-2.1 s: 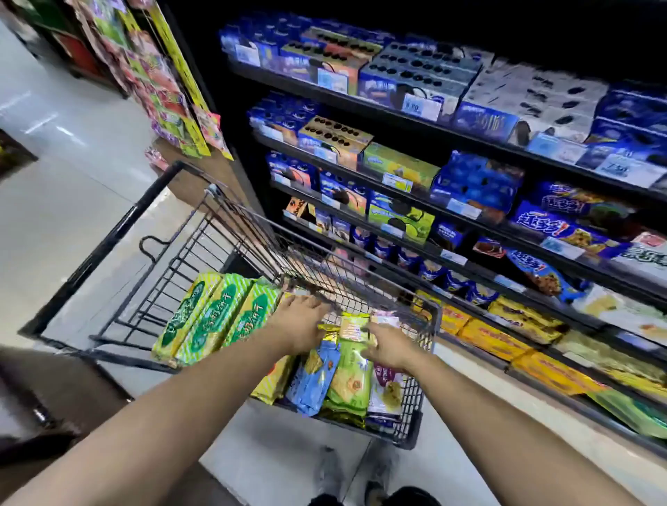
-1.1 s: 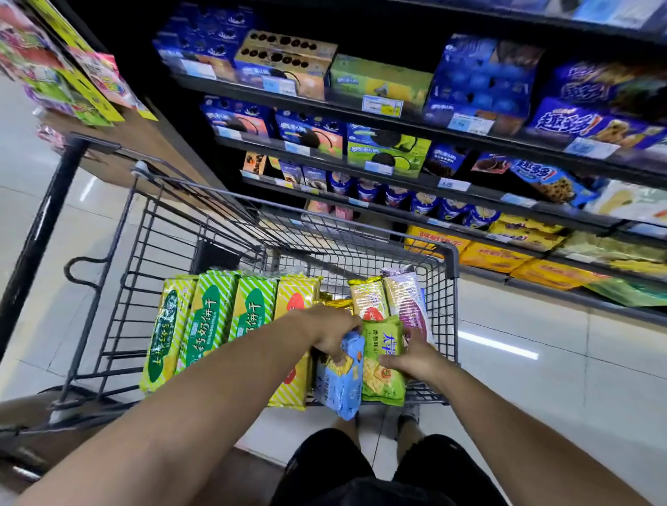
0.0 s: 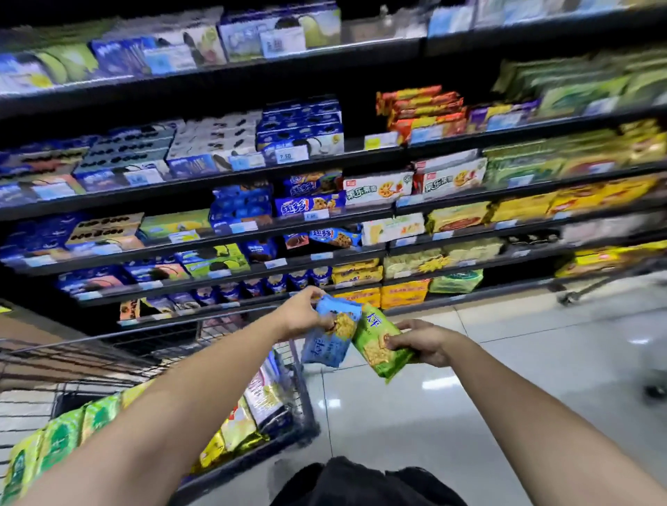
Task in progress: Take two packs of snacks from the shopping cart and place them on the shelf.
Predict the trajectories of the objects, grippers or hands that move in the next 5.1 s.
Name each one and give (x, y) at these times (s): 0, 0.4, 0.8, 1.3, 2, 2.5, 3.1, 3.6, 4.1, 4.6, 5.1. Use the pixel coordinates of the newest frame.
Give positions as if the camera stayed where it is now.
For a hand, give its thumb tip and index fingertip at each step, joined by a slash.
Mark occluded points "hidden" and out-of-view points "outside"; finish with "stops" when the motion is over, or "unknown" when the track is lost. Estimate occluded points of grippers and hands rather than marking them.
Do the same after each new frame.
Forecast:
blue cracker pack: (332, 332) (447, 313) (523, 286) (586, 247) outside outside outside outside outside outside outside
small light-green cracker pack: (380, 342) (522, 335) (606, 312) (662, 285) outside outside outside outside outside outside outside
left hand: (330, 326)/(325, 304) (447, 297)/(447, 294) (532, 260)/(515, 256) (592, 253)/(596, 228) outside outside outside outside outside outside outside
right hand: (386, 350)/(384, 336) (527, 340)/(520, 313) (601, 309)/(606, 308) (655, 293)/(661, 291) outside outside outside outside outside outside outside

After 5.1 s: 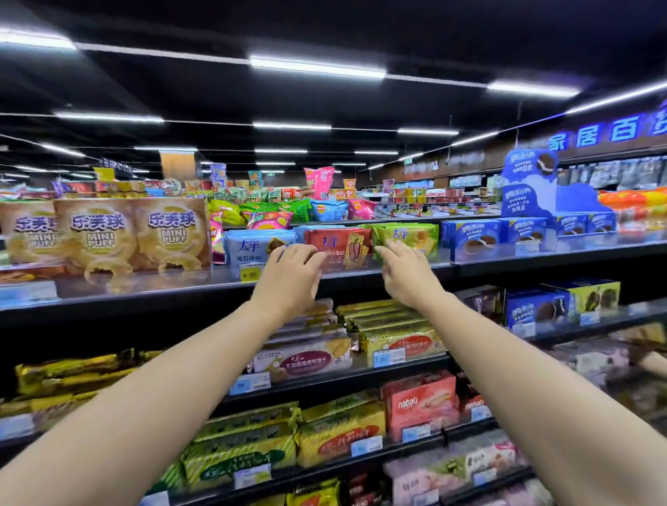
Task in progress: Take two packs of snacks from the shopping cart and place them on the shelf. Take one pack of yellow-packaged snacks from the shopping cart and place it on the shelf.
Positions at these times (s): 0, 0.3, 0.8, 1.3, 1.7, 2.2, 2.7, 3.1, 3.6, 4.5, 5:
left hand: (316, 275)/(320, 255) (203, 376)/(211, 346) outside unknown
right hand: (387, 266)/(379, 244) (277, 346)/(271, 321) outside outside unknown

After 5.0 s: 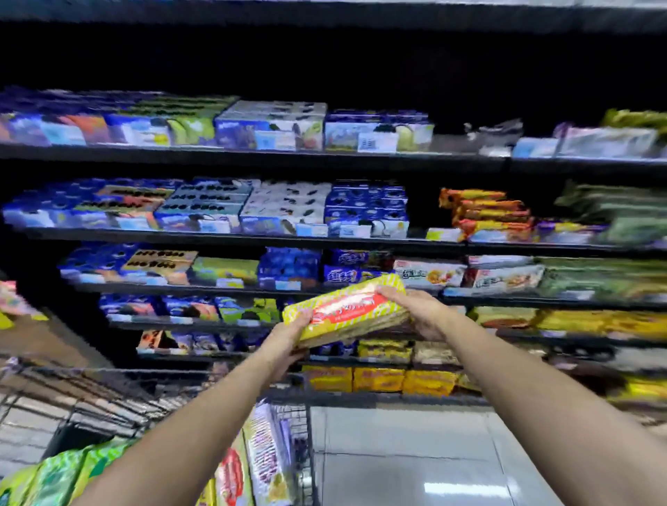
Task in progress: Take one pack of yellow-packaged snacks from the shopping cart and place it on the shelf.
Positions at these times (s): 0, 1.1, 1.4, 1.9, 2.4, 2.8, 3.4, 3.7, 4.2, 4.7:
yellow striped biscuit pack with red label: (346, 310) outside outside outside outside (664, 304) (635, 274) (616, 265) (611, 266) (616, 275)
left hand: (311, 311)/(316, 323) outside outside outside outside outside outside/(662, 283) (653, 280)/(636, 280) (654, 281)/(643, 286) outside/(645, 283)
right hand: (376, 288)/(378, 301) outside outside outside outside outside outside outside outside outside

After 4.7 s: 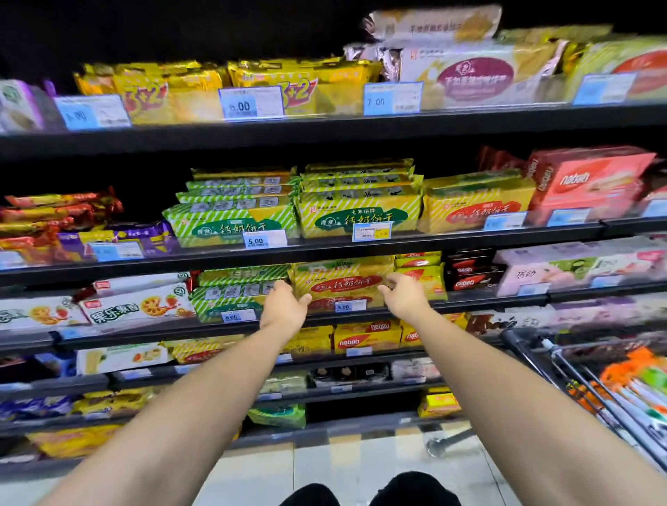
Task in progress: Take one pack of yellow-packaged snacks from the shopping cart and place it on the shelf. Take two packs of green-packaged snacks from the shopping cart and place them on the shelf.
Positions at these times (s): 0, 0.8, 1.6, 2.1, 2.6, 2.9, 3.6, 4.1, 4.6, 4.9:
left hand: (308, 295)/(290, 295) (312, 309)/(312, 292) (258, 368)/(255, 354) outside unknown
right hand: (381, 286)/(388, 279) (360, 315)/(357, 305) (305, 358)/(308, 343) outside outside outside outside outside outside outside

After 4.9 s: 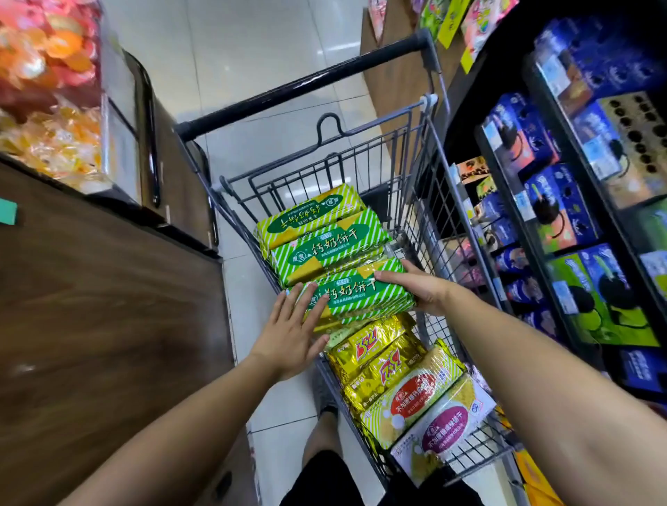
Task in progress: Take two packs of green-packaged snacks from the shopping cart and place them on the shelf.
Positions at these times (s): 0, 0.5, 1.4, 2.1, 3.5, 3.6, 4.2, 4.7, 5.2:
green striped biscuit pack: (355, 292) (450, 328) outside outside hidden hidden outside outside outside
left hand: (326, 334)/(321, 296) (399, 284)/(375, 267) outside outside unknown
right hand: (372, 279)/(388, 261) (492, 341)/(502, 319) outside unknown

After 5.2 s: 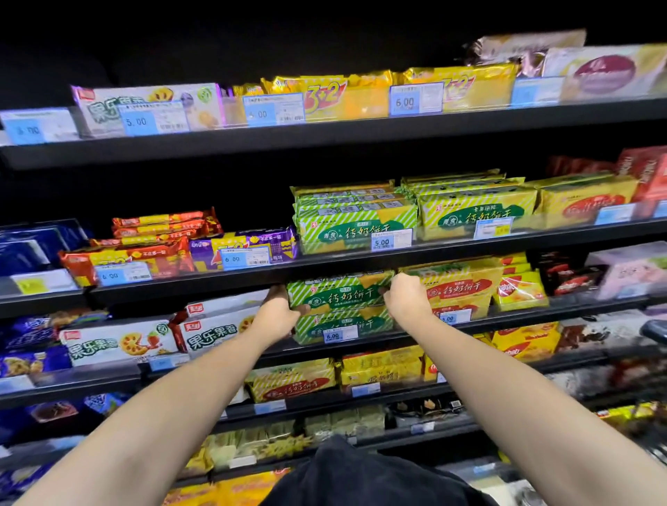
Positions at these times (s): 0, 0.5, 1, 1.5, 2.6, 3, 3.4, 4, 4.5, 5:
left hand: (308, 306)/(283, 295) (308, 314)/(283, 314) (296, 374)/(278, 356) outside unknown
right hand: (389, 294)/(395, 302) (383, 312)/(392, 320) (377, 358)/(384, 349) outside outside outside outside outside outside outside

